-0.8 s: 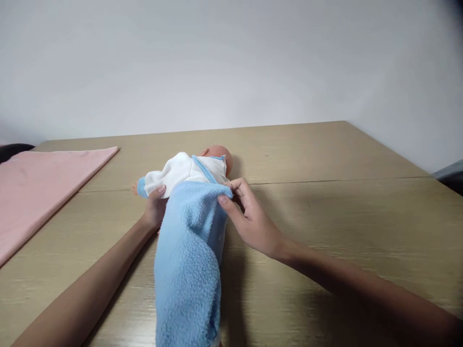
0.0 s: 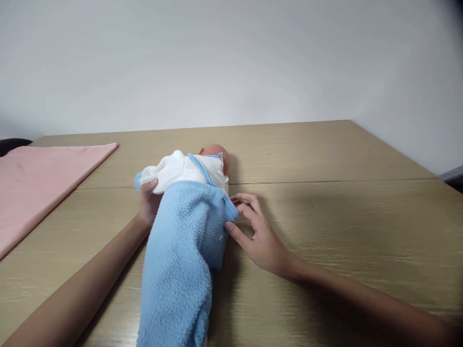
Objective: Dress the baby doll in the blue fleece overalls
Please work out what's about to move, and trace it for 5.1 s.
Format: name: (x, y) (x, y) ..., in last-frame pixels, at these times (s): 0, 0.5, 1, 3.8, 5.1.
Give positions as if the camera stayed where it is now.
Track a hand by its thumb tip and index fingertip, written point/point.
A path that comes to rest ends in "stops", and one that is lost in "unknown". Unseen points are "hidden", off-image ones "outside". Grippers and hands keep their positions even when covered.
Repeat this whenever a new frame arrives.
blue fleece overalls: (182, 258) (182, 259) (182, 257) (189, 247) (186, 258)
left hand: (159, 179)/(163, 164) (160, 179)/(163, 166) (158, 178)/(166, 169) (149, 175)/(155, 168) (150, 173)/(160, 167)
right hand: (226, 223)/(226, 220) (223, 221)/(233, 224) (225, 221)/(226, 219) (234, 199)/(233, 201) (227, 214)/(228, 219)

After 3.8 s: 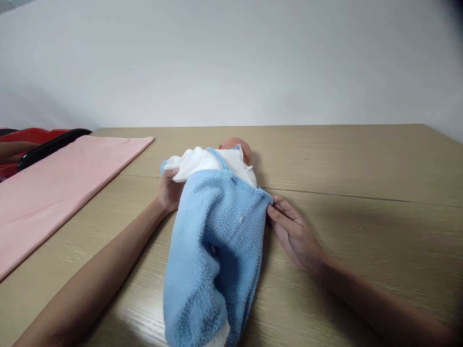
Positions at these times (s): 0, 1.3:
blue fleece overalls: (213, 249) (208, 258)
right hand: (266, 205)/(264, 207) (255, 220)/(255, 225)

